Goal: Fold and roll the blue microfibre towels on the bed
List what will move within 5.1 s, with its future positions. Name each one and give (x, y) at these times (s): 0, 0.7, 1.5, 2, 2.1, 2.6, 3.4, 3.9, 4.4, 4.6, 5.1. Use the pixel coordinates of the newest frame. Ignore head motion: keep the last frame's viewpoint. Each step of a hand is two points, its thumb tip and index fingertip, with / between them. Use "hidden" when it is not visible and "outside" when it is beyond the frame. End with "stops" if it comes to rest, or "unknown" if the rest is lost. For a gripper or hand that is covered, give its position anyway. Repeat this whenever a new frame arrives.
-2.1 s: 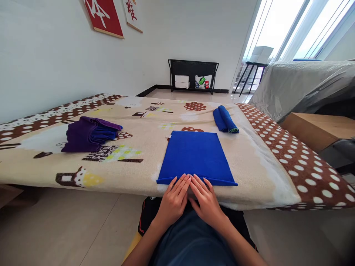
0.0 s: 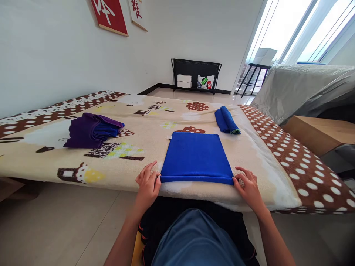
left hand: (159, 178)/(161, 178) (186, 183)/(196, 177) (171, 174)/(175, 168) (195, 181)/(198, 170) (190, 178)/(192, 167) (165, 173)/(169, 166) (163, 178)/(167, 172) (166, 176)/(167, 172) (163, 179)/(166, 176) (161, 179)/(164, 176) (161, 181)/(166, 181)
right hand: (234, 179)/(235, 180) (213, 184)/(203, 177) (224, 180)/(221, 170) (201, 180)/(197, 170) (203, 178)/(201, 168) (230, 177)/(228, 167) (232, 181)/(231, 173) (232, 178)/(231, 173) (235, 183)/(234, 181) (236, 183)/(234, 180) (236, 183)/(233, 184)

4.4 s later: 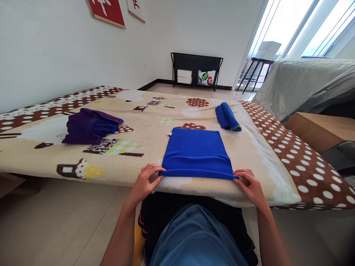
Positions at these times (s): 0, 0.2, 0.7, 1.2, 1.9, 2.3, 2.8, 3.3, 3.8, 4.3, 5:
left hand: (162, 175)/(165, 172) (161, 176)/(164, 173) (160, 178)/(165, 178) (161, 173)/(163, 169) (188, 183)/(198, 175) (167, 178)/(176, 172) (160, 176)/(166, 172) (158, 177)/(162, 176) (191, 181)/(200, 172) (183, 176)/(189, 167) (175, 170)/(180, 160)
right hand: (235, 179)/(234, 177) (235, 180)/(233, 176) (236, 180)/(233, 181) (235, 177)/(235, 170) (210, 188)/(203, 177) (230, 184)/(225, 174) (233, 179)/(231, 174) (233, 178)/(233, 176) (205, 181)/(199, 170) (214, 178)/(208, 168) (218, 172)/(215, 164)

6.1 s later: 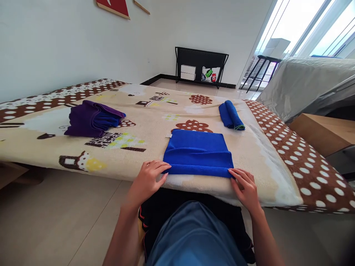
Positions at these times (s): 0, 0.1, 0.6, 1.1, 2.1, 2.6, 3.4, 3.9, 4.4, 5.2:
left hand: (166, 172)/(172, 168) (166, 175)/(172, 168) (163, 172)/(169, 168) (183, 173)/(191, 164) (188, 160)/(188, 157) (204, 166)/(206, 160) (196, 159)/(194, 153) (198, 162)/(200, 157) (182, 159)/(180, 156) (196, 157)/(197, 151)
right hand: (233, 180)/(228, 171) (233, 180)/(228, 171) (235, 179)/(232, 174) (222, 174)/(214, 164) (215, 164)/(213, 162) (209, 166)/(206, 161) (210, 160)/(212, 154) (207, 161)/(202, 154) (215, 157)/(216, 152) (202, 157)/(199, 150)

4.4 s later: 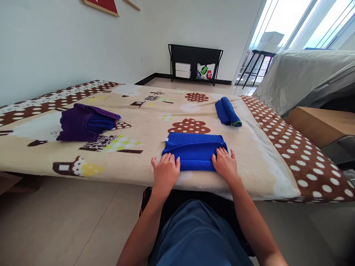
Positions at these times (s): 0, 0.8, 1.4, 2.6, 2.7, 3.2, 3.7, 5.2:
left hand: (180, 158)/(178, 156) (194, 156)/(195, 150) (177, 157)/(180, 152) (160, 167)/(165, 163) (159, 168)/(163, 164) (188, 167)/(194, 158) (188, 158)/(186, 154) (191, 155)/(191, 150)
right hand: (214, 155)/(214, 150) (201, 156)/(197, 149) (219, 154)/(218, 148) (236, 170)/(231, 162) (237, 171)/(232, 165) (209, 167)/(203, 158) (218, 156)/(218, 153) (201, 155)/(196, 149)

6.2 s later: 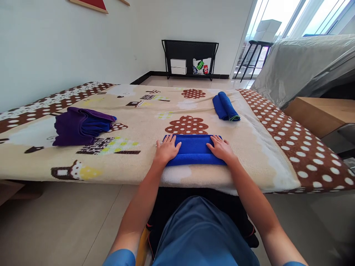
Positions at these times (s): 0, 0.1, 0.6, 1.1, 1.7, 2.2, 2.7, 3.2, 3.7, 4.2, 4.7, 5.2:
blue microfibre towel: (194, 150) (194, 150) (194, 150) (195, 150) (193, 153) (193, 153) (192, 153) (193, 158) (193, 159) (194, 161) (194, 162) (193, 157)
left hand: (180, 143)/(178, 137) (179, 143)/(174, 137) (171, 167)/(179, 159) (170, 162)/(176, 156) (187, 162)/(193, 152) (169, 168)/(172, 154) (162, 167)/(171, 154) (161, 167)/(170, 162) (189, 169)/(195, 163) (164, 175)/(171, 164) (162, 173)/(167, 163) (175, 166)/(181, 155)
right hand: (208, 144)/(210, 137) (209, 143)/(214, 137) (223, 161)/(216, 155) (223, 162)/(217, 157) (202, 160)/(198, 150) (220, 164)/(219, 153) (229, 165)/(222, 153) (229, 165)/(222, 160) (204, 170)/(197, 161) (225, 171)/(223, 161) (229, 170)/(225, 157) (213, 166)/(203, 156)

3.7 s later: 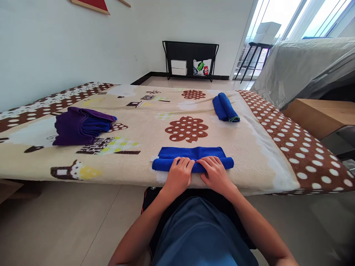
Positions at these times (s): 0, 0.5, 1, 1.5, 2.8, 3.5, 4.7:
blue microfibre towel: (193, 160) (193, 162) (193, 163) (192, 158) (193, 156) (192, 156) (222, 123)
left hand: (188, 170)/(195, 163) (164, 175)/(170, 164) (162, 174)/(167, 164) (174, 167)/(180, 156) (167, 164)/(176, 152) (167, 163)/(169, 151) (197, 168)/(196, 155)
right hand: (204, 171)/(197, 162) (224, 172)/(222, 162) (228, 171)/(224, 158) (212, 167)/(203, 156) (221, 159)/(214, 149) (220, 161)/(215, 149) (226, 102)/(221, 90)

